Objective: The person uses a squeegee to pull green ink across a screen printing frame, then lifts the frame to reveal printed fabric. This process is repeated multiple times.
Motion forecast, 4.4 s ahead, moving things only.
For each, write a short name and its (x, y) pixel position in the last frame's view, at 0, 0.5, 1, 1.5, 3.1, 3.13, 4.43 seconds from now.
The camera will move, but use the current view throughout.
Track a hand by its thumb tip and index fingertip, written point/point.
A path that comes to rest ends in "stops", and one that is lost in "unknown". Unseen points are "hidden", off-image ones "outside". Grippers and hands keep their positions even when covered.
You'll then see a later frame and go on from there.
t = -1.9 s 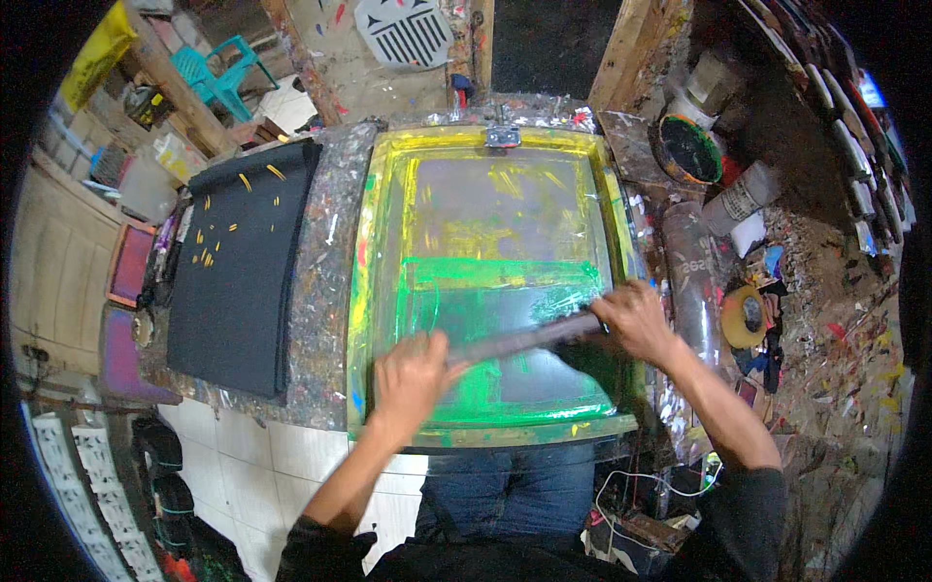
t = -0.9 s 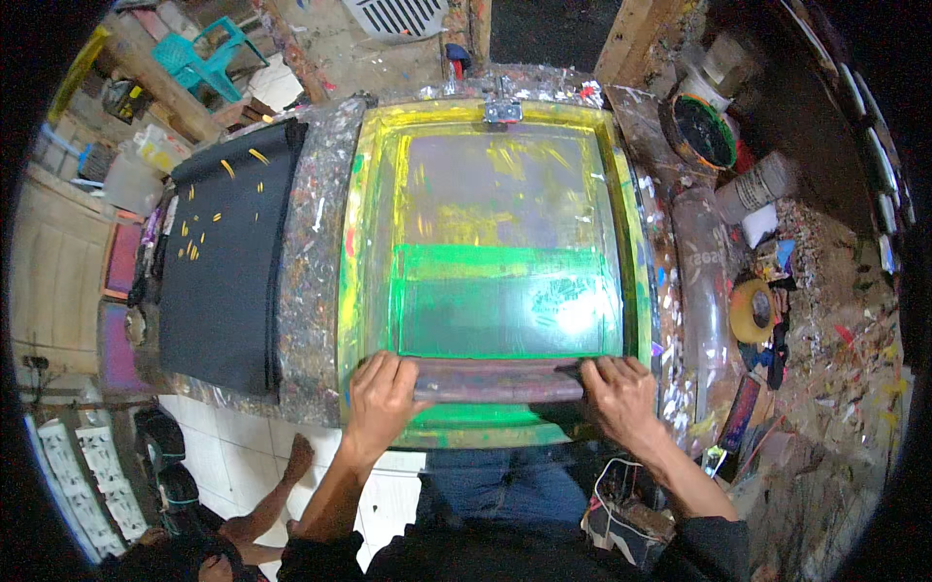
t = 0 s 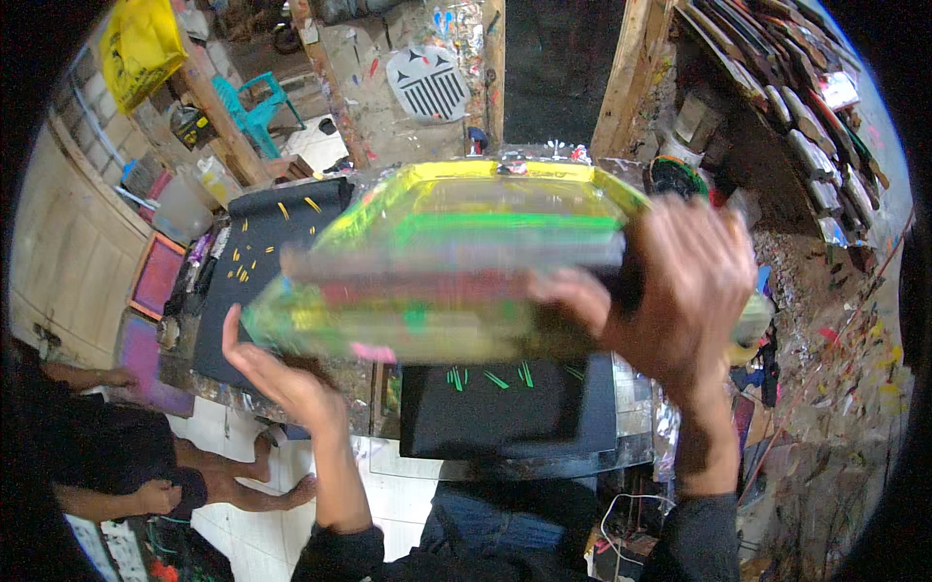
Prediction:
wooden squeegee: (466, 269) outside outside (487, 396) (506, 431) (506, 431) (506, 304)
screen printing frame: (488, 255) (511, 95) (513, 90) (513, 290) (507, 304) (507, 304) (505, 293)
black printed fabric sheet: (507, 407) (508, 325) (315, 326) (256, 337) hidden hidden hidden
left hand: (284, 337)/(245, 314) (434, 226)/(430, 215) (172, 293)/(155, 290) (369, 432)/(352, 415) (398, 460)/(387, 440) (398, 462)/(387, 440) (444, 317)/(436, 295)
right hand: (538, 284)/(642, 264) outside/(635, 32) outside/(631, 19) (526, 421)/(577, 396) (475, 494)/(496, 466) (476, 494)/(497, 467) (577, 313)/(584, 301)

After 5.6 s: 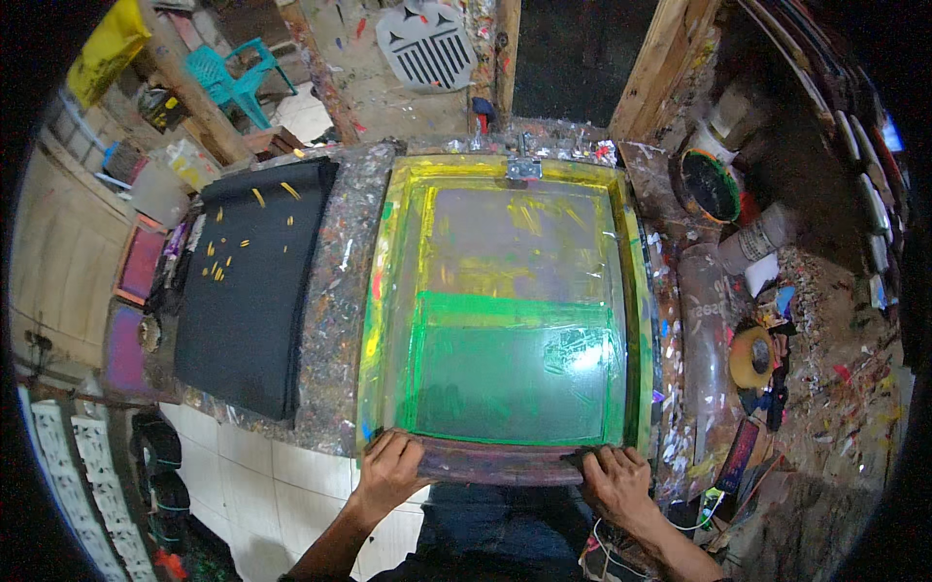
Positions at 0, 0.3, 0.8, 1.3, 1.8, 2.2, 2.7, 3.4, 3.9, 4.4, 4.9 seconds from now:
wooden squeegee: (502, 466) (492, 449) (465, 342) outside outside outside (502, 469) (502, 469) (502, 469) (510, 446) (523, 332)
screen printing frame: (513, 308) (514, 316) (507, 269) (481, 73) (509, 75) (509, 87) (512, 307) stops
black printed fabric sheet: hidden hidden (511, 513) (507, 323) (498, 313) (248, 328) (234, 333) (234, 333) hidden hidden hidden
left hand: (442, 472)/(421, 449) (415, 470)/(346, 419) (246, 393)/(199, 373) (432, 211)/(431, 187) (378, 188)/(366, 175) (103, 322)/(79, 322) (392, 464)/(381, 441) (396, 471)/(381, 445) (395, 470)/(390, 463) (427, 448)/(418, 426) (456, 341)/(440, 317)
right hand: (588, 473)/(591, 466) (544, 476)/(571, 444) (583, 412)/(695, 376) outside outside outside/(724, 2) (516, 527)/(536, 505) (501, 506)/(522, 478) (530, 516)/(550, 480) (576, 449)/(597, 431) (602, 342)/(602, 324)

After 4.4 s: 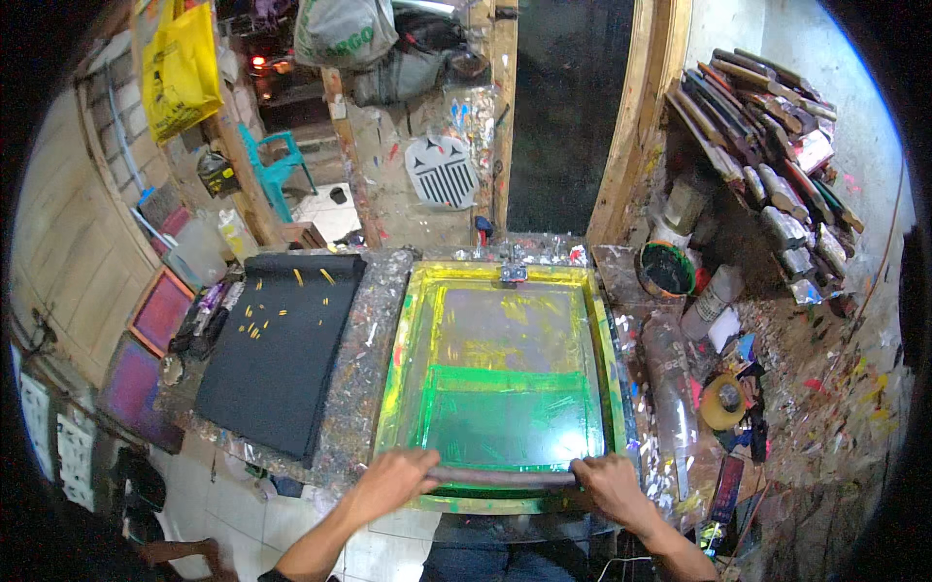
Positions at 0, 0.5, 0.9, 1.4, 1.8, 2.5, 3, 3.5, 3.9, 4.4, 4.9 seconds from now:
wooden squeegee: (504, 477) (512, 391) (509, 444) (506, 443) (493, 491) (487, 195) (493, 82) (499, 83) (500, 81) (501, 471) (508, 486)
screen printing frame: (505, 378) (505, 378) (505, 378) (505, 378) (505, 378) (487, 270) (483, 189) (504, 177) (515, 177) (509, 365) (511, 373)
black printed fabric sheet: (508, 400) (508, 400) (508, 400) (508, 400) (508, 400) (508, 400) (477, 391) (480, 404) (290, 365) (273, 371) (273, 371)
left hand: (432, 487)/(425, 466) (459, 404)/(447, 382) (460, 464)/(434, 443) (445, 468)/(434, 439) (430, 509)/(395, 462) (406, 312)/(382, 303) (400, 340)/(379, 322) (387, 319)/(385, 305) (171, 329)/(159, 325) (401, 488)/(386, 461) (410, 505)/(406, 482)
right hand: (564, 492)/(581, 474) (579, 403)/(578, 387) (566, 462)/(577, 438) (583, 464)/(585, 451) (568, 503)/(578, 481) (556, 209)/(623, 196) (558, 79)/(608, 93) (558, 78)/(611, 101) (553, 78)/(611, 101) (536, 498)/(576, 475) (498, 541)/(500, 506)

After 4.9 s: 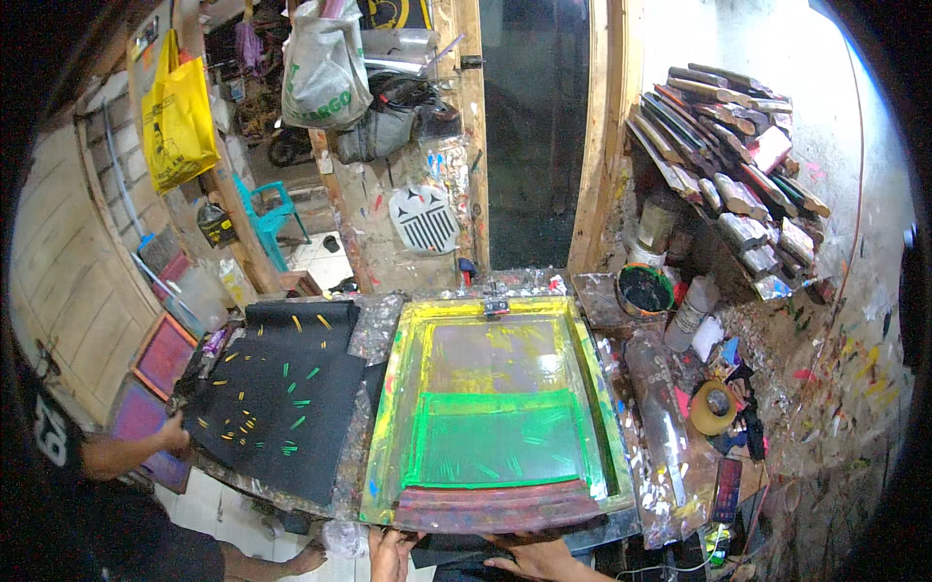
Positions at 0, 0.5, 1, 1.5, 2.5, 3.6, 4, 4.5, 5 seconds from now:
wooden squeegee: (498, 506) (498, 506) (498, 506) (498, 506) (489, 513) (497, 485) (492, 410) (493, 509) (477, 484)
left hand: (404, 530)/(400, 509) (403, 530)/(389, 506) (407, 532)/(397, 504) (405, 530)/(400, 510) (415, 563)/(404, 559) (446, 506)/(429, 484) (447, 423)/(431, 403) (436, 542)/(422, 515) (394, 520)/(309, 461)
right hand: (491, 563)/(491, 530) (482, 553)/(494, 515) (482, 551)/(494, 514) (483, 559)/(503, 530) (540, 545)/(554, 514) (570, 494)/(568, 478) (551, 418)/(558, 403) (575, 514)/(573, 507) (507, 506)/(561, 472)

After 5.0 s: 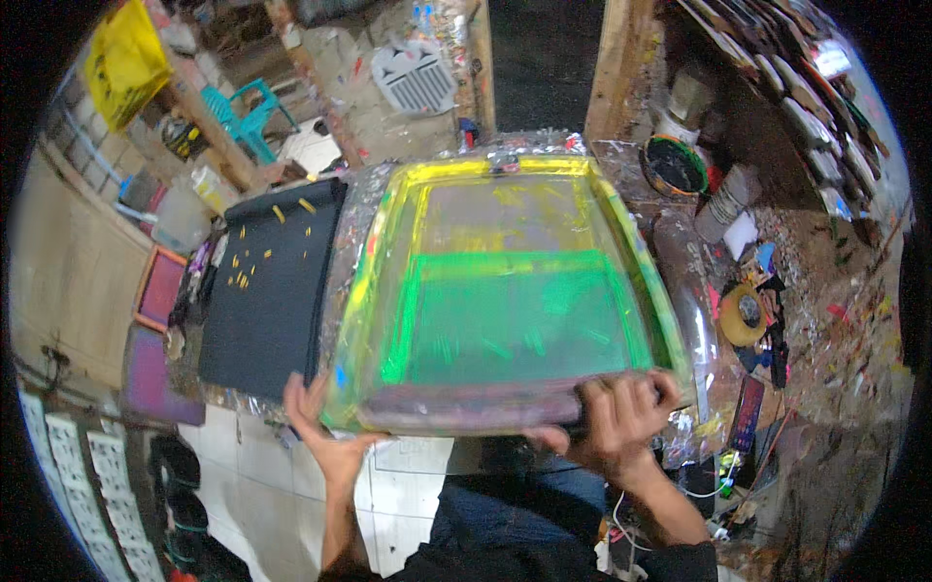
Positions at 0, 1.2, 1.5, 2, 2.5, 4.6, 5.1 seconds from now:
wooden squeegee: (488, 404) outside outside outside outside outside (474, 275)
screen printing frame: (507, 284) (475, 63) (501, 42) (496, 33) (469, 54) (480, 85) (499, 234)
black printed fabric sheet: hidden (273, 343) (240, 320) (240, 320) (240, 320) hidden hidden
black printed fabric sheet: (266, 287) (266, 287) (279, 218) (279, 223) (371, 284) (505, 291) (502, 398)
left hand: (393, 439)/(293, 377) (187, 321)/(170, 313) (317, 206)/(321, 180) (323, 208)/(319, 187) (471, 336)/(473, 331) (423, 309)/(408, 277) (394, 372)/(366, 338)
right hand: (524, 429)/(591, 385) outside outside outside outside outside (540, 295)/(619, 273)

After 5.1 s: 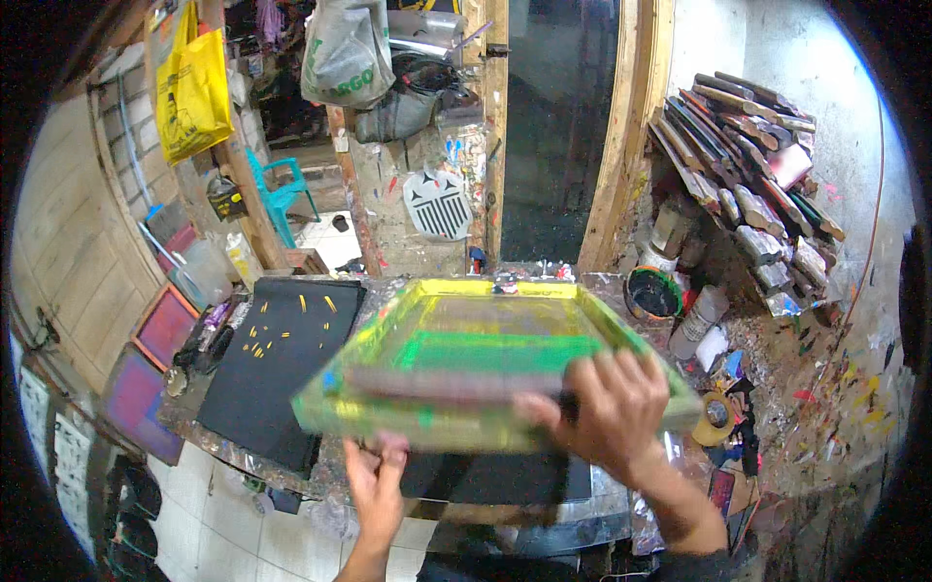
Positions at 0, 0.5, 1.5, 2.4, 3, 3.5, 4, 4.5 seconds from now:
wooden squeegee: (473, 387) (491, 502) (491, 502) (483, 511) (488, 406) (491, 441) (488, 505) (473, 503)
screen printing frame: (495, 356) (495, 399) stops
left hand: (396, 457)/(375, 426) (416, 519)/(415, 498) (413, 528)/(410, 504) (418, 507)/(417, 490) (431, 418)/(425, 399) (444, 444)/(425, 425) (433, 494)/(421, 473) (402, 526)/(349, 466)
right hand: (523, 404)/(583, 389) (472, 551)/(484, 519) (465, 560)/(488, 542) (545, 506)/(545, 490) (542, 420)/(552, 404) (547, 446)/(564, 430) (564, 496)/(565, 488) (512, 516)/(550, 491)

